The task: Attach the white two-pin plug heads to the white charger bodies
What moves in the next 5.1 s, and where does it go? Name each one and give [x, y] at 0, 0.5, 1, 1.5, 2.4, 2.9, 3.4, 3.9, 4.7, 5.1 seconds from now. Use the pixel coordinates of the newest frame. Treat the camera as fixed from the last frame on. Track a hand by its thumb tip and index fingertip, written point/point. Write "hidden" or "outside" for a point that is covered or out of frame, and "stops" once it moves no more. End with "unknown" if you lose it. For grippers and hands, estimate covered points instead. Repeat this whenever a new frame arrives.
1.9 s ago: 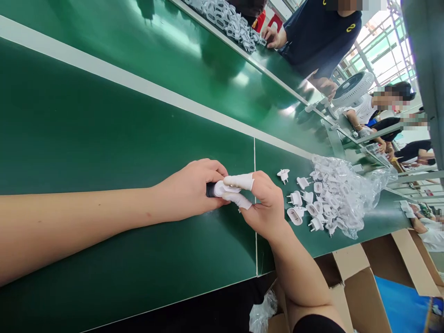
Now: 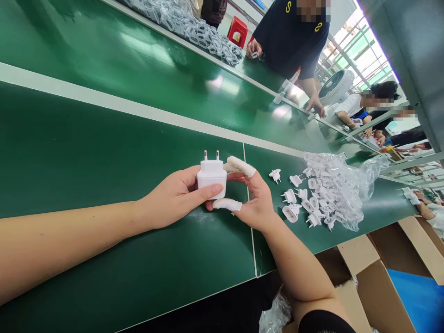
white charger body: [212, 185] hidden hidden [237, 178] [234, 177] [226, 171] [214, 101] [166, 47] stops
white two-pin plug head: hidden hidden hidden hidden hidden [235, 156] [218, 93] [158, 19] stops
left hand: [224, 186]/[219, 189] [224, 186]/[236, 190] [212, 178]/[235, 199] [214, 184]/[226, 172] [215, 186]/[218, 167] [214, 167]/[212, 158] [215, 104]/[208, 98] [231, 170]/[223, 147] [236, 167]/[227, 169] [240, 170]/[226, 178]
right hand: [212, 205]/[226, 160] [216, 203]/[222, 177] [223, 207]/[218, 181] [216, 192]/[229, 167] [220, 185]/[219, 178] [264, 183]/[264, 170] [252, 184]/[252, 169] [230, 175]/[225, 163] [235, 172]/[232, 163] [227, 184]/[228, 164]

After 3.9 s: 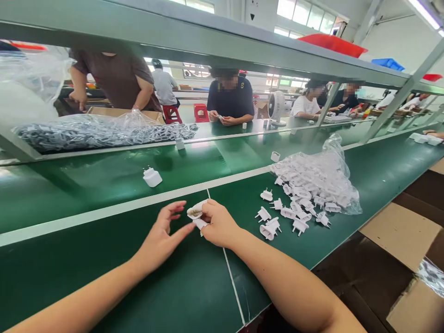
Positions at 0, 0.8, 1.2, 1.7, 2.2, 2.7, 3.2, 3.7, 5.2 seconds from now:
white two-pin plug head: [196, 215] [189, 222] [192, 223] [188, 219] [198, 218] [203, 222] [209, 198] [191, 213] [174, 253]
white charger body: [275, 156] [275, 156] [275, 156] [275, 156] [275, 156] [236, 166] [197, 178] [210, 237] [226, 246]
left hand: [192, 221]/[185, 203] [183, 219]/[189, 221] [184, 221]/[187, 230] [181, 217]/[186, 224] [178, 204]/[180, 203] [242, 167]/[230, 161] [201, 179]/[201, 174] [191, 250]/[195, 229] [191, 258]/[191, 258]
right hand: [195, 225]/[186, 217] [187, 222]/[191, 214] [186, 236]/[189, 216] [181, 242]/[191, 209] [203, 225]/[195, 216] [205, 230]/[203, 219] [207, 201]/[209, 193] [189, 217]/[195, 205] [182, 248]/[173, 250]

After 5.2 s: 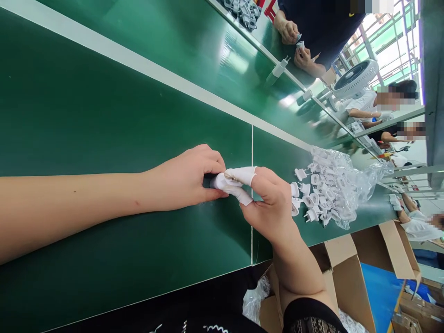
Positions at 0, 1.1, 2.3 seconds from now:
white two-pin plug head: [221, 180] [231, 166] [229, 174]
white charger body: [217, 183] [229, 170] [223, 176]
left hand: [233, 194]/[222, 190] [227, 181]/[235, 165] [223, 185]/[246, 175]
right hand: [232, 181]/[223, 177] [232, 178]/[236, 158] [229, 186]/[240, 169]

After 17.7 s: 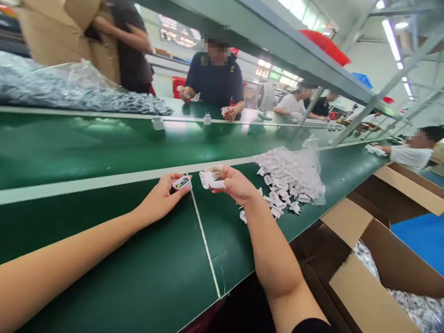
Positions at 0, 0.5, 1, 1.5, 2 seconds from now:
white charger body: [182, 183] [169, 225] [164, 230] stops
white two-pin plug head: [206, 179] [164, 217] [154, 226] [153, 226] [158, 226]
left hand: [193, 184]/[186, 176] [173, 232]/[173, 222] [170, 231]/[176, 229] stops
right hand: [212, 187]/[205, 172] [167, 219]/[163, 210] [166, 221]/[152, 222] [170, 220]/[150, 219] [171, 220]/[158, 224]

